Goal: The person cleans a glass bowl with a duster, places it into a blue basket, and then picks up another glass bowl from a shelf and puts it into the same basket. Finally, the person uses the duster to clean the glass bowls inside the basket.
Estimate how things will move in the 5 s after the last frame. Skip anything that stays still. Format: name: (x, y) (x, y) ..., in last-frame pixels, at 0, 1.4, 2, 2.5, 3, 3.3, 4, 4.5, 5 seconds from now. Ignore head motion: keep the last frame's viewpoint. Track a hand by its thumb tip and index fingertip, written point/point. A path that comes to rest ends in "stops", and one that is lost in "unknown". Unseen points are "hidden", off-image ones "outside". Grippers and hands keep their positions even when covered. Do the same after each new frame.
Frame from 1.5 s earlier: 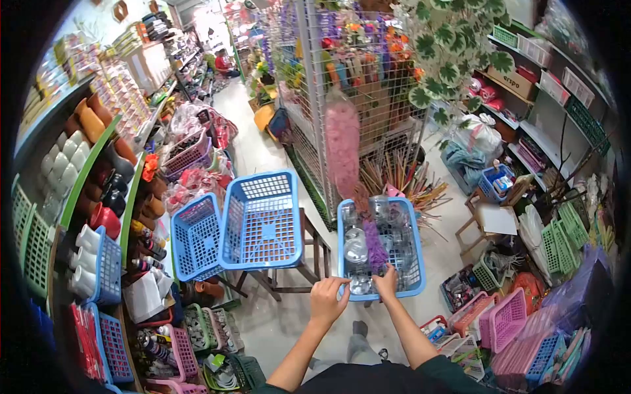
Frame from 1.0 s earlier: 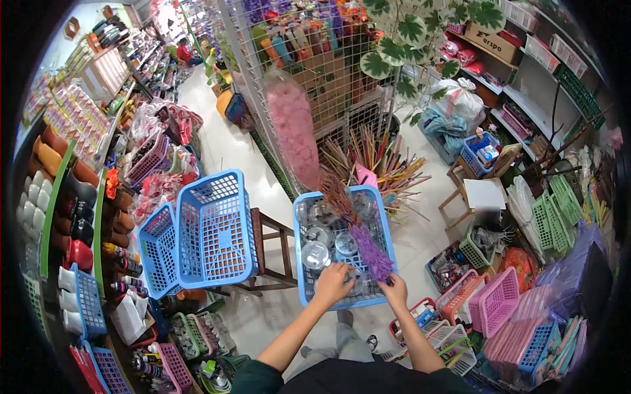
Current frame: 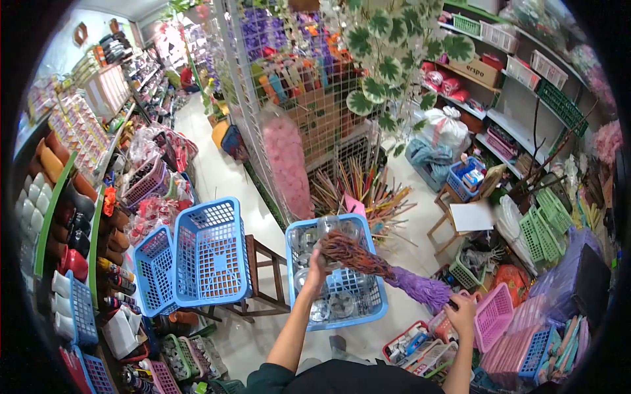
purple and brown yarn duster: (386, 273) (355, 269) (356, 271) (337, 260) (345, 249) (358, 247) (364, 256) (328, 290) (339, 269)
clear glass bowl: (330, 258) (282, 247) (272, 251) (285, 258) (296, 263) (296, 274) (273, 269) (274, 272) (270, 277)
left hand: (316, 249)/(325, 243) (253, 245)/(272, 222) (246, 253)/(264, 224) (276, 258)/(281, 235) (279, 259)/(294, 250) (273, 261)/(304, 248) (246, 258)/(281, 246) (257, 271)/(276, 264) (256, 266)/(291, 251)
right hand: (444, 306)/(449, 296) (437, 299)/(447, 290) (436, 301)/(449, 292) (421, 301)/(433, 294) (418, 299)/(430, 290) (426, 295)/(437, 288) (427, 306)/(433, 302) (400, 319)/(409, 313) (402, 311)/(412, 305)

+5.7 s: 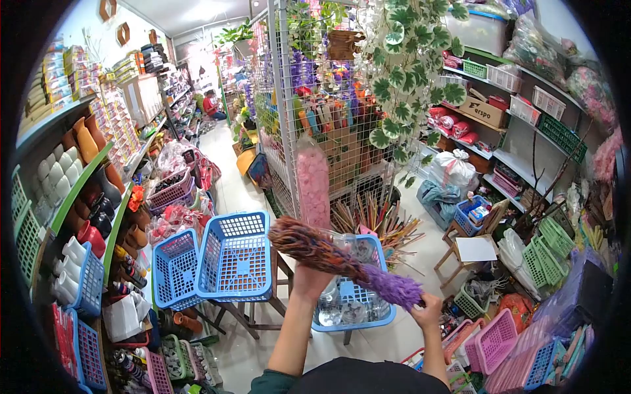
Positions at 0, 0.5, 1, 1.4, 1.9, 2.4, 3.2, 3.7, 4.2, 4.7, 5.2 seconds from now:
purple and brown yarn duster: (348, 267) (359, 256) (375, 255) (369, 259) (379, 272) (334, 264) (346, 264) stops
clear glass bowl: (315, 251) (317, 253) (316, 247) (321, 246) (320, 241) (333, 246) (106, 326) hidden hidden hidden hidden
left hand: (294, 241)/(323, 231) (314, 247)/(302, 230) (337, 264)/(290, 229) (337, 261)/(293, 225) (334, 267)/(291, 235) (339, 292)/(306, 255) (222, 328)/(169, 306) unknown
right hand: (406, 303)/(413, 297) (415, 295)/(421, 291) (431, 290)/(436, 283) (431, 291)/(438, 285) (431, 297)/(439, 291) (345, 305)/(351, 295) (196, 336)/(195, 295) outside/(97, 387) unknown

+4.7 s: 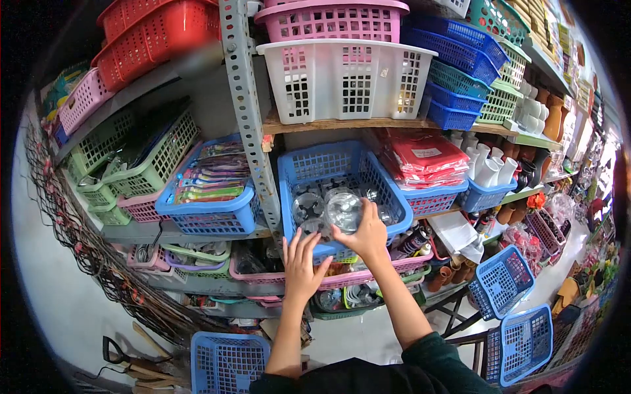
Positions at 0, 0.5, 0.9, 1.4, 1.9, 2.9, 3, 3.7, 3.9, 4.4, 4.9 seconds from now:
clear glass bowl: (344, 212) (356, 267) (331, 223) (299, 210) (279, 208) (279, 208) (279, 208) (279, 208) (279, 208) hidden hidden
blue plastic basket: (342, 197) (350, 222) (349, 221) (349, 221) (349, 219) (345, 207) (342, 198) (337, 196) (337, 196) (337, 196) hidden
left hand: (330, 258)/(318, 235) (300, 266)/(301, 263) (299, 262)/(297, 260) (300, 261)/(297, 260) (293, 254)/(293, 253) (321, 257)/(301, 254) (320, 248)/(301, 245) (360, 240)/(359, 230) (393, 252)/(394, 244) (506, 344)/(510, 340) outside
right hand: (333, 228)/(365, 199) (348, 279)/(383, 245) (340, 242)/(365, 207) (306, 227)/(315, 193) (337, 283)/(346, 260) (351, 256)/(350, 238) (347, 246)/(347, 229) (363, 244)/(365, 223) (394, 262)/(400, 240) (500, 351)/(514, 340) outside

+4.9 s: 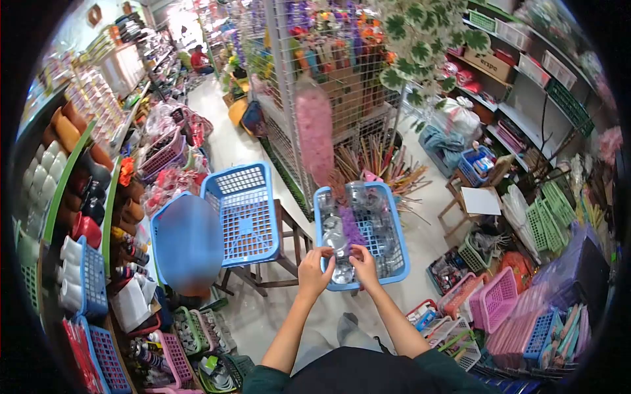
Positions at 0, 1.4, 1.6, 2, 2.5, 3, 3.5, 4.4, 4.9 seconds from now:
purple and brown yarn duster: (346, 216) (413, 228) (401, 235) (411, 225) (408, 220) (426, 208) (409, 225) (404, 229) (433, 198)
clear glass bowl: hidden (353, 236) (346, 220) (336, 200) (344, 195) (351, 195) (343, 189) (342, 192) (344, 198)
left hand: (332, 258)/(329, 251) (355, 231)/(356, 225) (329, 209)/(348, 203) (317, 194)/(341, 183) (318, 192)/(338, 181) (320, 182)/(347, 170) (316, 186)/(343, 174) (309, 189)/(335, 172) (330, 197)/(334, 169)
right hand: (347, 260)/(349, 246) (451, 269)/(456, 263) (460, 265)/(463, 256) (481, 256)/(488, 246) (478, 259)/(487, 246) (487, 255)/(496, 246) (480, 262)/(489, 251) (474, 269)/(483, 261) (481, 261)/(489, 254)

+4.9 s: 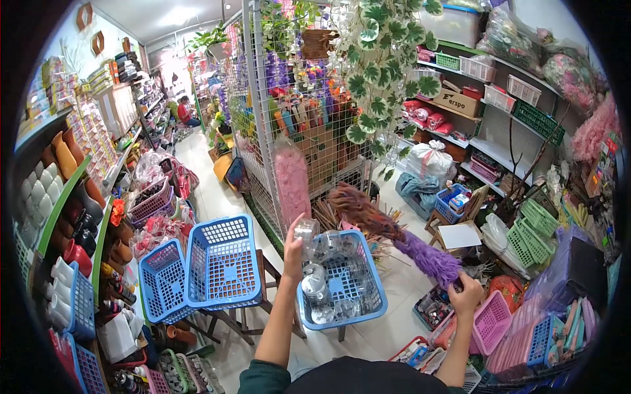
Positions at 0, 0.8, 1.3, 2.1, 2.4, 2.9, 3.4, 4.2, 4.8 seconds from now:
purple and brown yarn duster: (396, 234) (368, 241) (364, 245) (374, 244) (378, 247) (370, 238) (365, 239) (350, 251) (351, 251)
clear glass bowl: (312, 239) (316, 243) (310, 245) (309, 251) (297, 242) (309, 237) (309, 239) (312, 240) (316, 246)
left hand: (299, 238)/(303, 216) (308, 241)/(305, 217) (294, 243)/(308, 226) (285, 236)/(319, 232) (276, 228)/(295, 233) (285, 232)/(309, 216) (288, 232)/(316, 220) (290, 228)/(315, 215) (305, 240)/(307, 219)
right hand: (449, 283)/(456, 276) (429, 284)/(436, 274) (428, 285)/(435, 275) (434, 279)/(439, 273) (436, 282)/(441, 275) (419, 285)/(425, 280) (412, 283)/(422, 284) (402, 290)/(412, 288) (410, 285)/(421, 281)

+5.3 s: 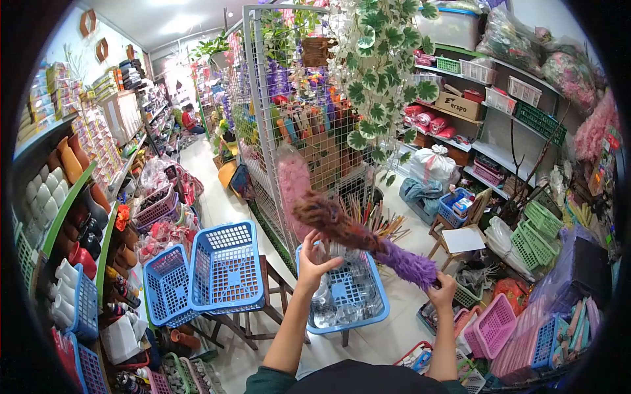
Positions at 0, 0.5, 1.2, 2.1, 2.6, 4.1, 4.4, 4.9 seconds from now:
purple and brown yarn duster: (369, 241) (386, 245) (368, 251) (326, 268) (326, 268) hidden hidden hidden
clear glass bowl: (324, 251) (327, 248) (311, 262) (280, 300) (159, 374) hidden hidden hidden
left hand: (339, 259)/(318, 230) (343, 261)/(293, 223) (325, 274)/(281, 246) (301, 313)/(251, 286) (186, 377)/(127, 369) unknown
right hand: (425, 282)/(433, 277) (446, 281)/(455, 273) (403, 293)/(407, 291) (301, 291)/(302, 278) outside/(153, 350) unknown

